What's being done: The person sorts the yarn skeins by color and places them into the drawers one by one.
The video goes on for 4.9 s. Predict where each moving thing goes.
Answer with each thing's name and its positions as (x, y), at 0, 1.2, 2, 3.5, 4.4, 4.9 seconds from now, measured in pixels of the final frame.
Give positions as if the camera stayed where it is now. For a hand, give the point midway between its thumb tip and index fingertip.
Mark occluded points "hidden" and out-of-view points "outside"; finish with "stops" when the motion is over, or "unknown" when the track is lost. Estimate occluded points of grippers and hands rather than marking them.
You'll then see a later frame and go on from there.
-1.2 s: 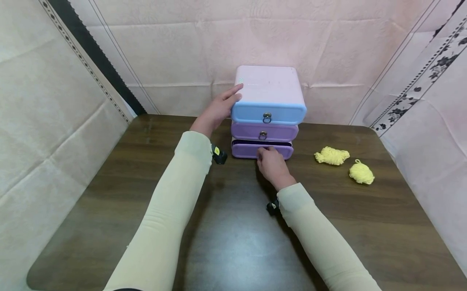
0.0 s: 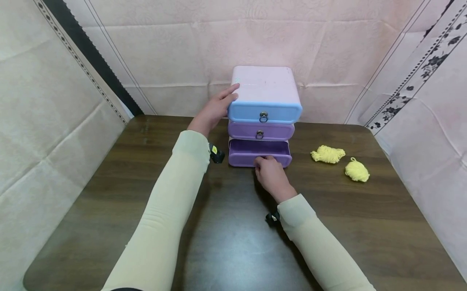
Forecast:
right hand: (254, 166) (253, 169) (254, 164) (285, 146) (306, 147) (313, 149)

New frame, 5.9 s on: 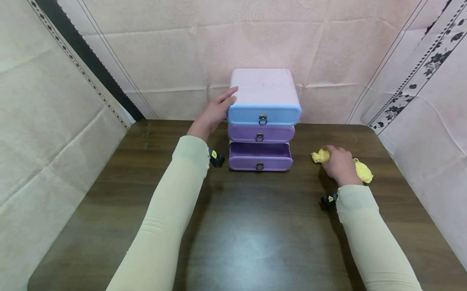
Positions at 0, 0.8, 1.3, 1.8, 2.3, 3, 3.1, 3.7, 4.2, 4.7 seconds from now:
oblong yellow yarn skein: (328, 156) (324, 155) (319, 151) (314, 149) (304, 148) (291, 147) (290, 148) (283, 147) (278, 147) (275, 148)
right hand: (323, 156) (321, 154) (316, 151) (312, 148) (303, 147) (292, 147) (290, 147) (282, 147) (277, 147) (273, 148)

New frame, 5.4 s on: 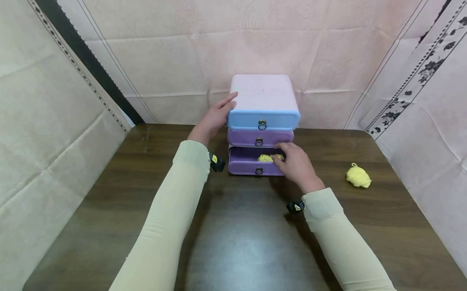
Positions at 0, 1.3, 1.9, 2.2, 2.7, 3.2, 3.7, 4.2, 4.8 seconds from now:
right hand: (272, 153) (291, 154) (302, 155) (306, 155) (313, 156) (319, 158) (328, 162) (337, 166) (346, 171)

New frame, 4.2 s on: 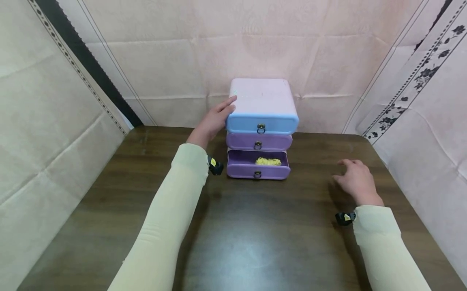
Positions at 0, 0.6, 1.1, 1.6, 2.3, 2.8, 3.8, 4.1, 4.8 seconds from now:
round yellow yarn skein: hidden (352, 176) (350, 179) (344, 177) (329, 169) (321, 167) (306, 161) (302, 160) (292, 157)
right hand: (335, 170) (344, 175) (344, 177) (338, 177) (323, 168) (316, 165) (301, 160) (298, 158) (288, 155)

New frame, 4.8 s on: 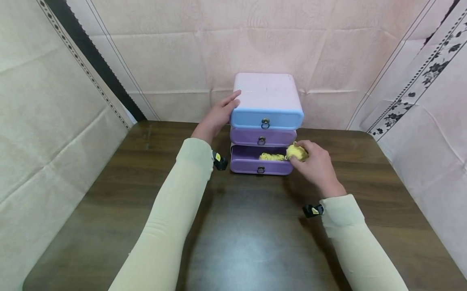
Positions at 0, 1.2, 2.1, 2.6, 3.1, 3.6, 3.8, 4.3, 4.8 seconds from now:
round yellow yarn skein: (296, 153) (280, 154) (267, 153) (262, 152) (258, 151) (253, 152) (246, 151) stops
right hand: (292, 151) (278, 153) (266, 152) (261, 152) (257, 150) (252, 150) (252, 151) (256, 154) (257, 162)

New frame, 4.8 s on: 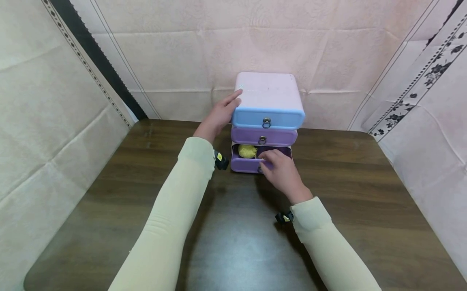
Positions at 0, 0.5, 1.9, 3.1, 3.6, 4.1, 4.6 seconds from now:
purple drawer with ring pull: (261, 162) (261, 162) (262, 162) (261, 156) (261, 152) stops
right hand: (258, 161) (258, 169) (257, 174) (255, 164) (255, 159) (255, 156) unknown

